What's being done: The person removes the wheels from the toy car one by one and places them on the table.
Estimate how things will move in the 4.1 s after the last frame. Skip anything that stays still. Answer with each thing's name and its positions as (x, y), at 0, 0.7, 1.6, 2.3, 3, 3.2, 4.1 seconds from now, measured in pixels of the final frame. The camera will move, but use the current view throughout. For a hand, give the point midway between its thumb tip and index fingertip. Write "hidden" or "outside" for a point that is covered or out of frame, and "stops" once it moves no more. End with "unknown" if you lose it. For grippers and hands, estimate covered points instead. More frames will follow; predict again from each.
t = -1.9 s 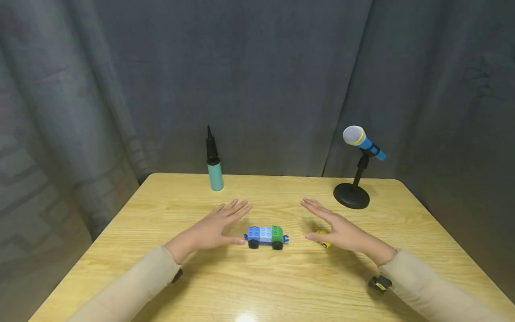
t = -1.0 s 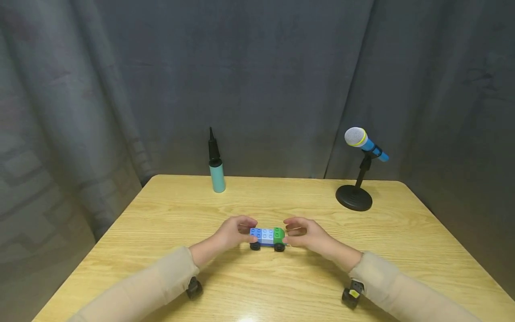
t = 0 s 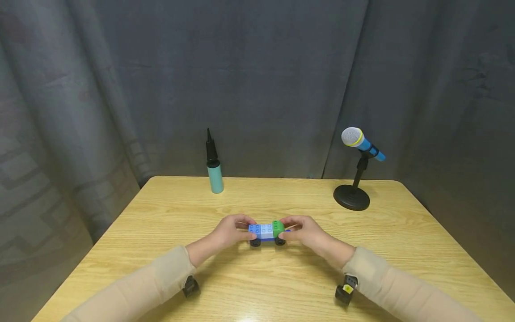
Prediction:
blue and green toy block car: (266, 231) (268, 222) (266, 209) (265, 209) (263, 205) (262, 205) (258, 209)
black toy wheel: (280, 241) (281, 231) (279, 207) (277, 205) (275, 204) (275, 203) (301, 194)
black toy wheel: (255, 242) (255, 237) (259, 227) (259, 228) (257, 223) (257, 223) (252, 226)
left hand: (259, 233) (273, 229) (271, 212) (271, 213) (270, 210) (269, 208) (262, 210)
right hand: (282, 232) (282, 222) (283, 217) (278, 215) (275, 214) (275, 211) (307, 196)

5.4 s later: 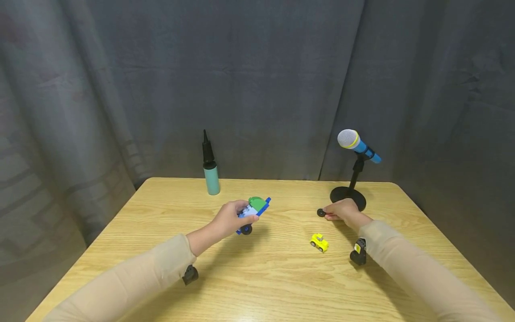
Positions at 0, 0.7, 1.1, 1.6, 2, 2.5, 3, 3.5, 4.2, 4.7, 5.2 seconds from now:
blue and green toy block car: (252, 211) (253, 210) (252, 211) (255, 210) (257, 206) (261, 205) (263, 204) (264, 203) (259, 195) (256, 198) (255, 201)
black toy wheel: (246, 229) (247, 228) (248, 229) (250, 227) (253, 224) (257, 223) (260, 221) (260, 220) (264, 214) (282, 200) (299, 197)
left hand: (256, 212) (256, 212) (256, 212) (258, 210) (261, 208) (265, 208) (267, 204) (270, 204) (265, 197) (262, 198) (260, 201)
right hand: (329, 212) (322, 202) (313, 204) (297, 213) (281, 227) (260, 236) (261, 232) (262, 232) (268, 222) (289, 202) (305, 196)

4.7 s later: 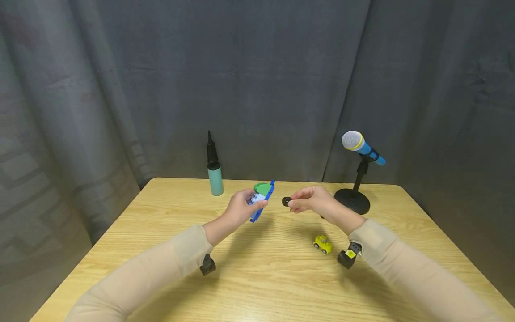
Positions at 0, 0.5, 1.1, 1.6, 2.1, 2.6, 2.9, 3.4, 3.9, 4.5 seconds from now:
blue and green toy block car: (260, 199) (258, 202) (256, 203) (255, 203) (255, 203) (260, 204) (265, 206) (267, 209) (267, 210) (266, 204)
black toy wheel: (286, 201) (303, 198) (312, 208) (312, 212) stops
left hand: (265, 199) (263, 202) (260, 202) (259, 202) (260, 202) (265, 204) (271, 209) (272, 211) (271, 214) (272, 206)
right hand: (292, 203) (309, 198) (319, 206) (319, 211) (319, 210) (316, 200) (305, 198) (284, 196) (278, 204) (282, 201)

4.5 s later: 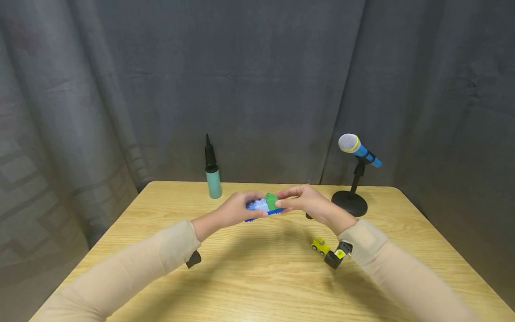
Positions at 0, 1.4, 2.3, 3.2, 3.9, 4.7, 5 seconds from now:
blue and green toy block car: (264, 206) (261, 202) (263, 212) stops
black toy wheel: hidden hidden (267, 228) (259, 233) stops
left hand: (270, 208) (259, 198) (265, 206) (270, 214) stops
right hand: (279, 202) (274, 212) (280, 193) (278, 202) (283, 206) (276, 216) (274, 216)

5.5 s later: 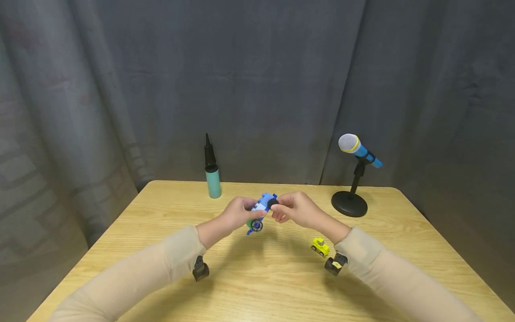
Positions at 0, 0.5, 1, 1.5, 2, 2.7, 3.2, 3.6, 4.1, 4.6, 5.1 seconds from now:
black toy wheel: (273, 205) (281, 196) (291, 203) (295, 212) (294, 213) hidden hidden (295, 213) stops
right hand: (275, 213) (285, 202) (296, 204) (300, 211) (300, 210) (293, 215) (277, 227) (267, 230) (264, 233) stops

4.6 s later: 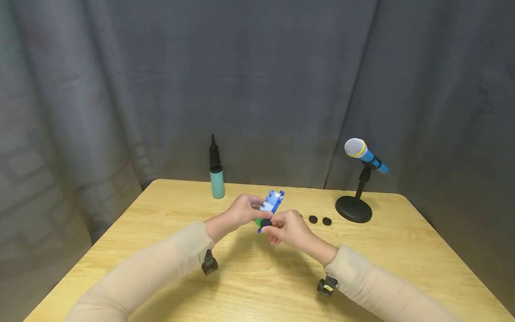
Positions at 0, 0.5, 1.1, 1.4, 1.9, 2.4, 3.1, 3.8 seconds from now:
black toy wheel: (266, 224) (266, 223) (278, 213) (281, 207) (282, 208) (279, 214) stops
right hand: (267, 237) (269, 237) (283, 221) (286, 213) (287, 209) (285, 214) (272, 194) (274, 196)

